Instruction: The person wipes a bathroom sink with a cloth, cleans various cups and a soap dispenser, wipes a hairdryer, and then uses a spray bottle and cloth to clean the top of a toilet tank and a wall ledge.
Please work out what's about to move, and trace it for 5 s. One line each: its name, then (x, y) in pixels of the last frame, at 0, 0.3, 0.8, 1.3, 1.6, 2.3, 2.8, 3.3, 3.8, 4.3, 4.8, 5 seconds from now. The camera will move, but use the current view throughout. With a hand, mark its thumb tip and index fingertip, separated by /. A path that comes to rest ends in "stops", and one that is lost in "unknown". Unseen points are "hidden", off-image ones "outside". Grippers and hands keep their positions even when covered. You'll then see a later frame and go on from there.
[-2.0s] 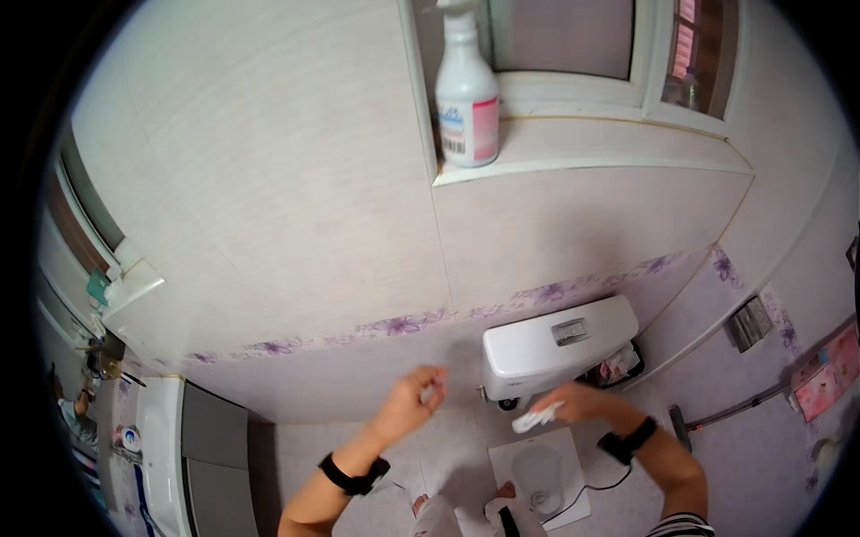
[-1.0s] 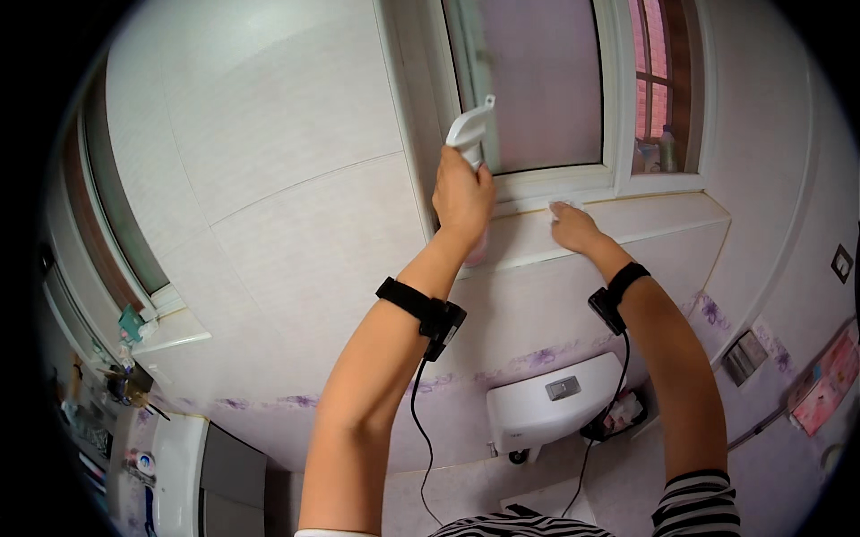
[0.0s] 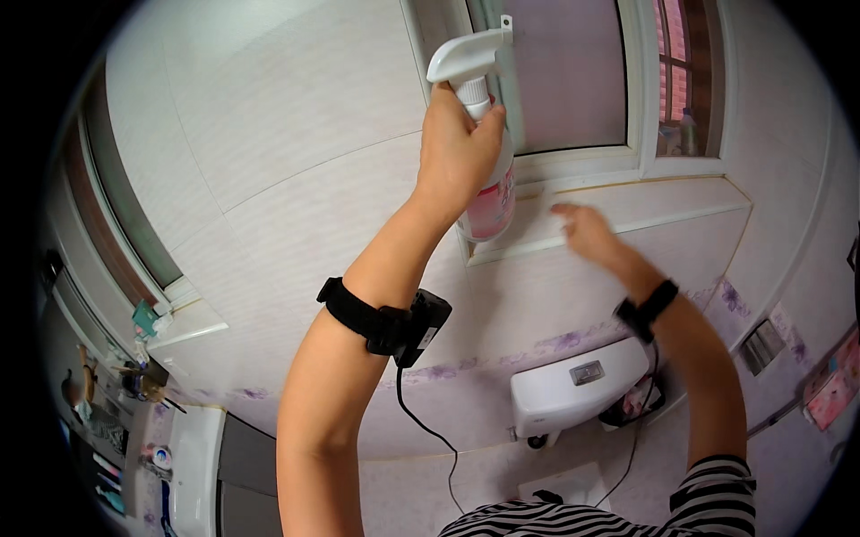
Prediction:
white spray bottle with pink label: (484, 145) (487, 184) (498, 263) (522, 269) (515, 289) (548, 329) (513, 369) (474, 354) (466, 358) (448, 384) (459, 421) (493, 437)
crumpled white cloth: (559, 222) (571, 243) (548, 249) (505, 366) (586, 345) (567, 303) (486, 316) (483, 219) (545, 209) (659, 217) (537, 378) (547, 381)
left hand: (499, 106)/(472, 88) (498, 150)/(482, 136) (510, 248)/(500, 221) (535, 257)/(523, 216) (533, 280)/(520, 255) (552, 368)/(549, 335) (516, 349)/(512, 329) (474, 340)/(469, 325) (463, 344)/(459, 328) (450, 375)/(447, 360) (476, 412)/(472, 397) (506, 435)/(505, 419)
right hand: (569, 230)/(548, 215) (585, 270)/(568, 236) (549, 266)/(535, 248) (543, 315)/(504, 322) (577, 342)/(561, 324) (574, 329)/(564, 312) (529, 351)/(508, 335) (485, 241)/(480, 229) (545, 222)/(542, 213) (664, 237)/(662, 223) (544, 395)/(544, 371) (520, 454)/(534, 408)

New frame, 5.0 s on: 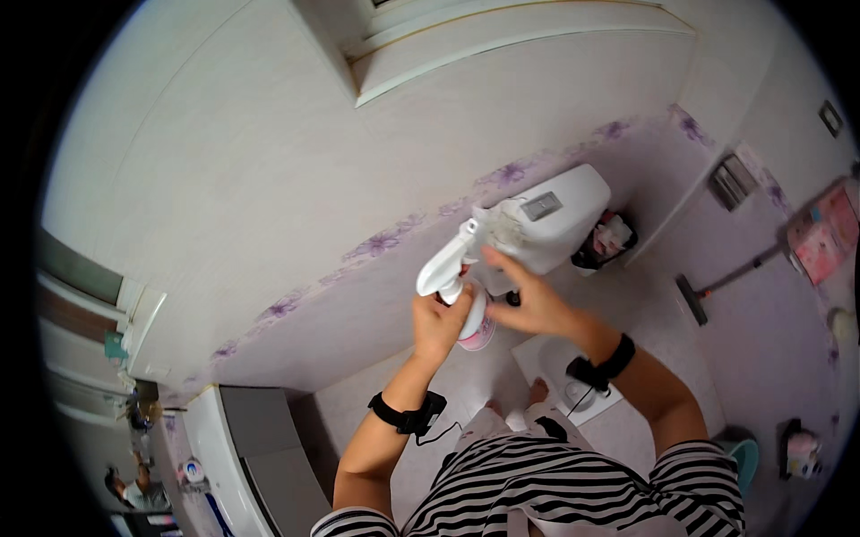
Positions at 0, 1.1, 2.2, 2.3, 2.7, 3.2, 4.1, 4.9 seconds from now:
white spray bottle with pink label: (464, 298) (598, 453) (613, 474) (609, 475) (592, 461) (591, 435) (597, 443) (664, 384)
left hand: (468, 286)/(463, 269) (502, 427)/(509, 416) (519, 448)/(524, 438) (517, 449)/(521, 439) (507, 450)/(511, 439) (496, 451)/(500, 440) unknown
right hand: (492, 306)/(493, 248) (597, 428)/(607, 418) (605, 453)/(612, 453) (600, 457)/(607, 455) (578, 450)/(587, 444) (579, 422)/(589, 419) (582, 436)/(593, 429) (673, 330)/(669, 294)

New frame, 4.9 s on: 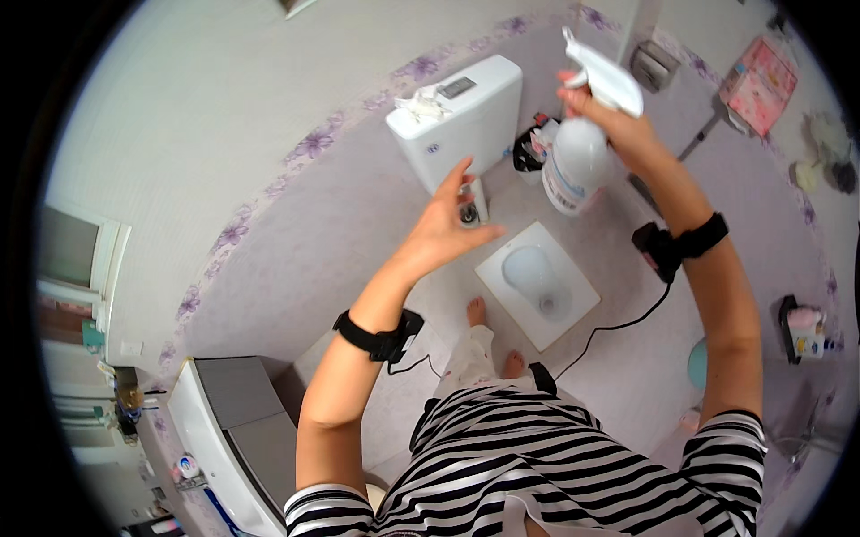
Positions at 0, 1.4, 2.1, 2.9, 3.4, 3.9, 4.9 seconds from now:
white spray bottle with pink label: (583, 134) outside outside (232, 91) stops
crumpled white cloth: (423, 106) (423, 106) (423, 106) (423, 106) (423, 106) (437, 120) (584, 197)
left hand: (503, 229)/(468, 159) (340, 19)/outside (332, 32)/(315, 5) (334, 31)/(324, 12) (353, 66)/(348, 47) (371, 108)/(368, 88) (422, 153)/(422, 136)
right hand: (573, 95)/(563, 80) outside outside outside (439, 112)/(431, 91) (450, 133)/(441, 122) (597, 188)/(591, 183)

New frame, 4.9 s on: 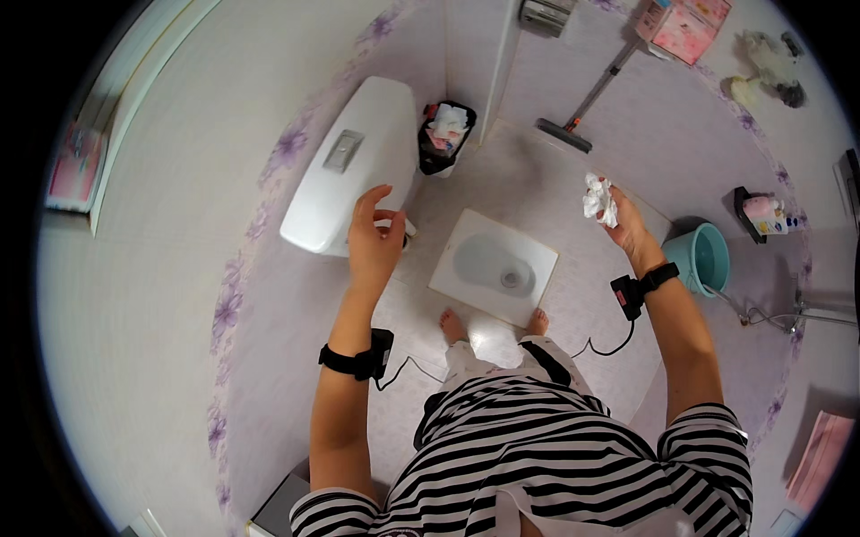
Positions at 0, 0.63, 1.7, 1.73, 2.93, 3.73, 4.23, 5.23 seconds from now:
crumpled white cloth: (598, 200) (609, 184) outside outside (234, 11) outside outside outside
left hand: (399, 215)/(390, 189) (400, 209)/(387, 194) (265, 114)/(233, 110) (258, 112)/(226, 107) (177, 127)/(149, 142) (144, 173)/(126, 189) (149, 176)/(129, 193) (166, 128)/(140, 144)
right hand: (609, 185)/(597, 179) (616, 173)/(604, 169) outside outside (236, 44)/(235, 45) outside (242, 12)/(245, 16) outside

